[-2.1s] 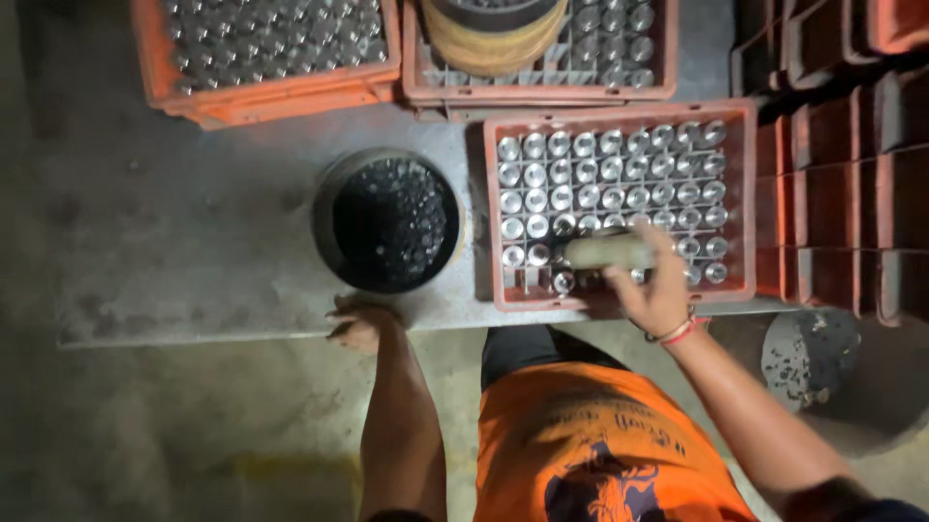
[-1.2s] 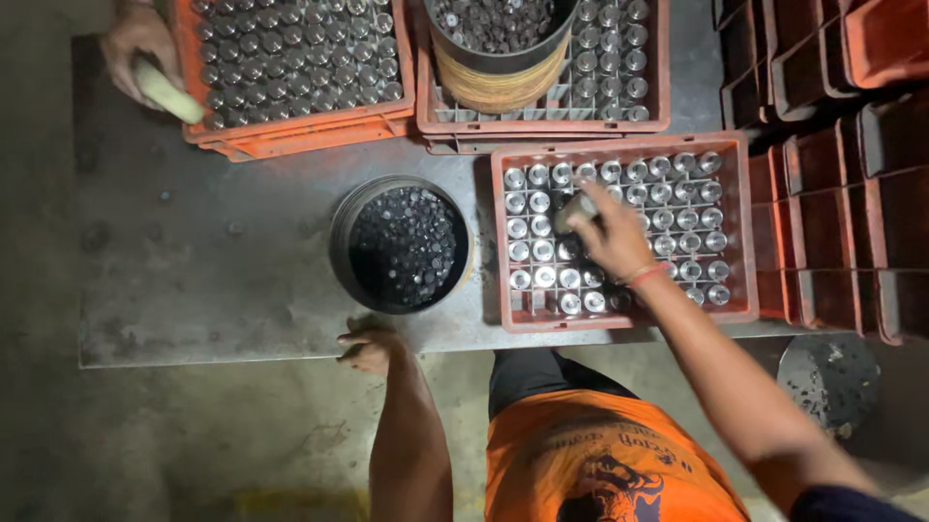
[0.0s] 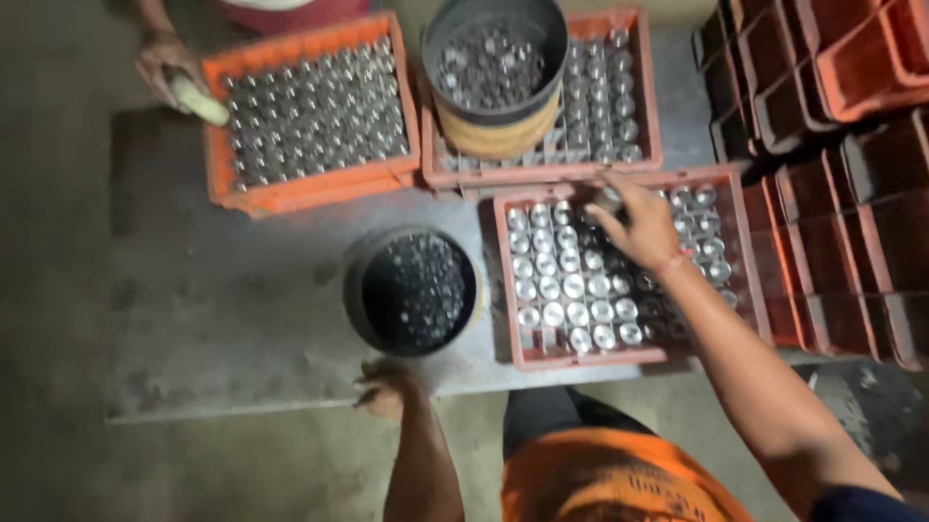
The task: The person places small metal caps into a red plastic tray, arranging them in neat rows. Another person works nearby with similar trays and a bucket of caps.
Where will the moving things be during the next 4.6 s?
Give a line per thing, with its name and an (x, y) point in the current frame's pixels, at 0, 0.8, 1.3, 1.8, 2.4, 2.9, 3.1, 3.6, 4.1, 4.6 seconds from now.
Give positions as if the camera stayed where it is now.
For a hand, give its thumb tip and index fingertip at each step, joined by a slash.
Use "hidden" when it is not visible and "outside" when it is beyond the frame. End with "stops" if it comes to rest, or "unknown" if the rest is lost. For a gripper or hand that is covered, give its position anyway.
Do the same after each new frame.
pale cylindrical tapping tool: (605, 199) (631, 243) (679, 274) (611, 341) (727, 307) (654, 279) (681, 260) (708, 205) (636, 192) (736, 187)
right hand: (604, 204)/(631, 164) (622, 257)/(638, 222) (649, 290)/(680, 257) (629, 347)/(635, 316) (706, 318)/(741, 295) (667, 289)/(695, 260) (667, 274)/(688, 245) (677, 225)/(708, 198) (639, 196)/(668, 157) (696, 198)/(738, 160)

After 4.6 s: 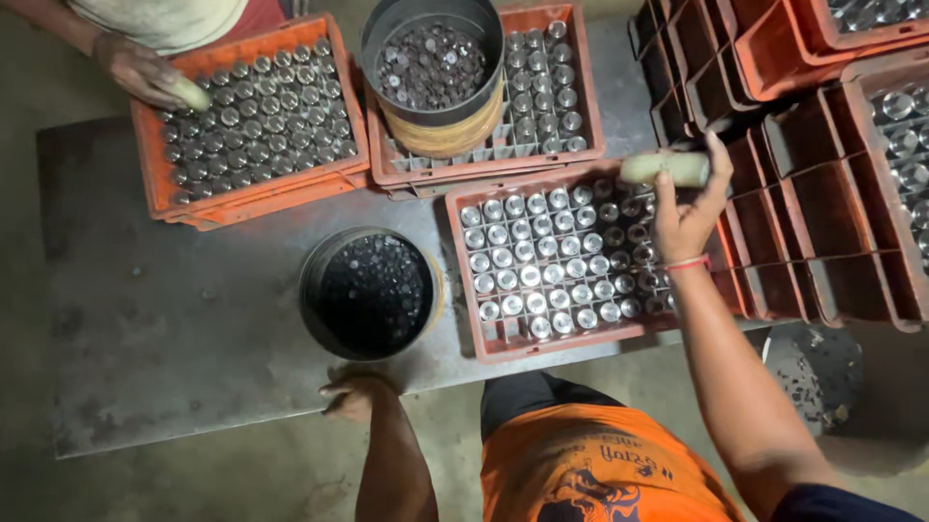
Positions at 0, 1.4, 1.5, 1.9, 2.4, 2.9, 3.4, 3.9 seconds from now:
pale cylindrical tapping tool: (665, 170) (658, 272) (691, 286) (694, 313) (583, 298) (679, 273) (690, 224) (627, 203)
right hand: (630, 183)/(665, 145) (646, 289)/(673, 259) (666, 296)/(702, 272) (666, 319)/(692, 296) (585, 309)/(594, 280) (670, 282)/(699, 251) (664, 233)/(700, 201) (629, 199)/(655, 163)

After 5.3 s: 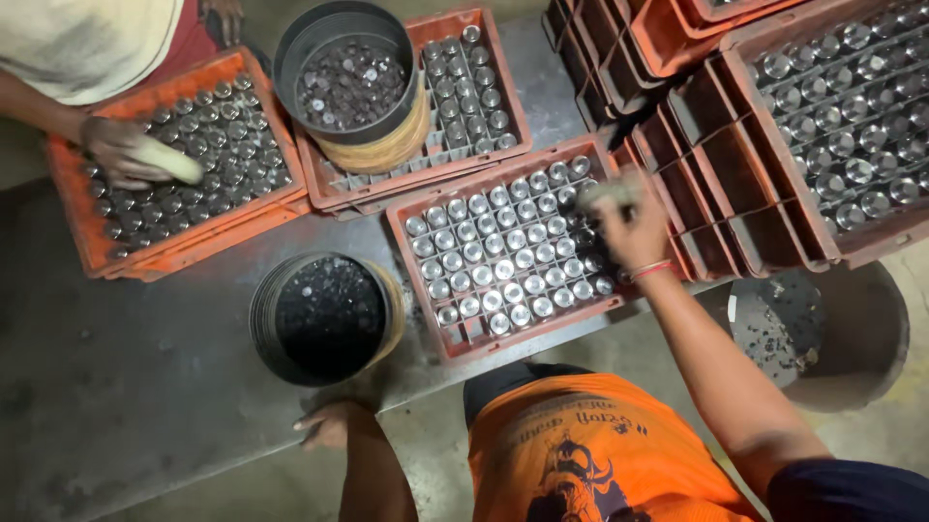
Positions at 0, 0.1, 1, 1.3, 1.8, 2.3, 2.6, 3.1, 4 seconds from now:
pale cylindrical tapping tool: (608, 196) (594, 207) (677, 245) (636, 267) (686, 248) (620, 233) (650, 181) (603, 177) (544, 276)
left hand: (284, 426)/(301, 447) (282, 427)/(299, 447) (285, 428)/(298, 453) (285, 429)/(299, 453) (281, 427)/(295, 456) (282, 425)/(295, 454) (269, 428)/(275, 466) (279, 413)/(282, 456) (258, 387)/(208, 405)
right hand: (599, 196)/(623, 159) (590, 211)/(607, 177) (654, 255)/(684, 229) (633, 277)/(652, 249) (663, 257)/(696, 227) (630, 225)/(653, 195) (635, 194)/(654, 171) (611, 161)/(633, 125) (542, 275)/(552, 239)

